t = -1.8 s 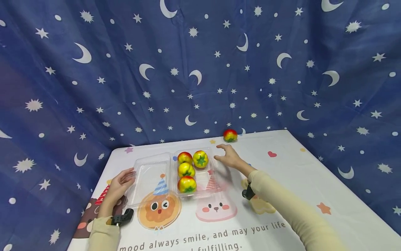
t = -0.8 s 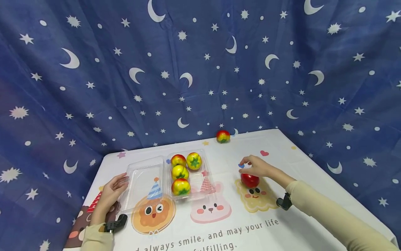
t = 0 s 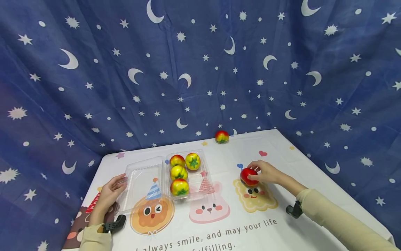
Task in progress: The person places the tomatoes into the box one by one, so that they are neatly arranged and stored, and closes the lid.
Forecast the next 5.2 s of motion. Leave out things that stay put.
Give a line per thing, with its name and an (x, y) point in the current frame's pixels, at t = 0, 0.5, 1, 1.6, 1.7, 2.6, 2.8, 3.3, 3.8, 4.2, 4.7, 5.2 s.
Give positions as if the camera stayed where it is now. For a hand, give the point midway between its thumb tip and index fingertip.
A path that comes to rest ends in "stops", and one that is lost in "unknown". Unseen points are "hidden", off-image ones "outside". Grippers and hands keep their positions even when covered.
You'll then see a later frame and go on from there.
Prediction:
red and yellow tomato: (249, 176) (249, 175) (248, 174) (248, 169) (246, 168) (212, 160) (206, 160) (198, 166) (196, 170) stops
right hand: (247, 174) (246, 173) (244, 175) (243, 169) (242, 168) (210, 157) (205, 157) (198, 163) (196, 167) (196, 169) (196, 166) (207, 151)

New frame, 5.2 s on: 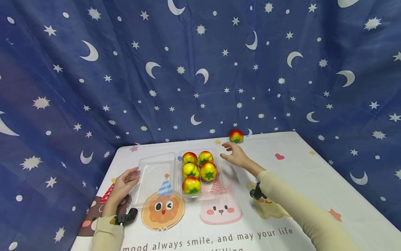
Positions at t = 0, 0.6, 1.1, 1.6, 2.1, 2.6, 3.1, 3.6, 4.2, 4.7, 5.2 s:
red and yellow tomato: (236, 137) (235, 136) (235, 136) (235, 137) (238, 137) (234, 141) (230, 146) (222, 157) (216, 166) (209, 179) (209, 181)
right hand: (221, 150) (232, 137) (237, 135) (236, 136) (239, 136) (235, 140) (230, 147) (224, 155) (219, 164) (211, 176) (213, 179)

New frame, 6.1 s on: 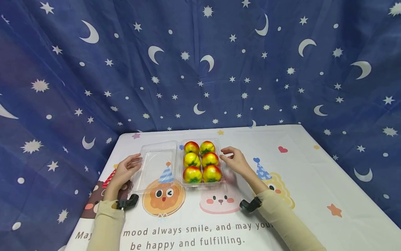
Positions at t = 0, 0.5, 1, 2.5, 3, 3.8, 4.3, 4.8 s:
clear plastic hinged box lid: (157, 166) (157, 166) (156, 167) (154, 161) (154, 158) (159, 151) (165, 149) (169, 147)
left hand: (140, 160) (140, 160) (140, 159) (137, 151) (137, 145) (141, 135) (153, 139) (159, 141)

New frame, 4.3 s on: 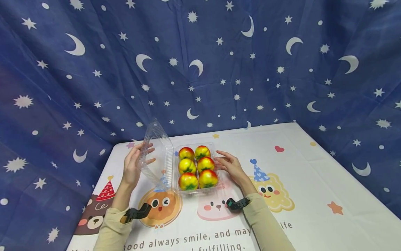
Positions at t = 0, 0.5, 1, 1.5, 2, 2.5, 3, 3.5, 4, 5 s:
clear plastic hinged box lid: (156, 156) (160, 154) (163, 154) (165, 154) (168, 154) (172, 154) (177, 154) (179, 154) (181, 155) (189, 157)
left hand: (144, 147) (150, 148) (155, 149) (158, 152) (162, 155) (164, 157) (167, 158) (170, 158) (170, 160) (173, 161)

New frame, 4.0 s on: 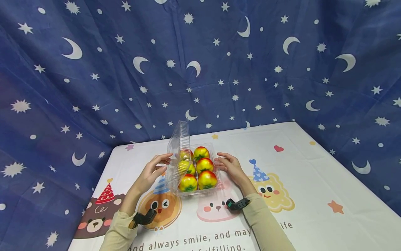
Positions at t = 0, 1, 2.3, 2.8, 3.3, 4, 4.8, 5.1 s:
clear plastic hinged box lid: (180, 156) (187, 158) (194, 161) (195, 162) stops
left hand: (168, 161) (172, 163) (178, 167) (180, 169) (181, 169) (181, 170) stops
right hand: (217, 156) (217, 156) (223, 152) stops

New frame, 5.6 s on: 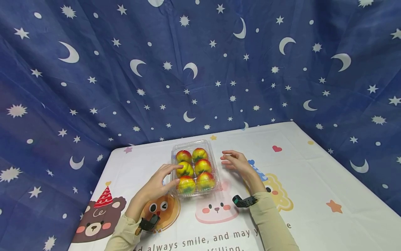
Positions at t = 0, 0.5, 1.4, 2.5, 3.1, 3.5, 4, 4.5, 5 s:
right hand: (222, 154) (223, 153) (217, 170) (214, 174) (214, 174) (215, 174) (216, 172) (215, 147) (207, 144)

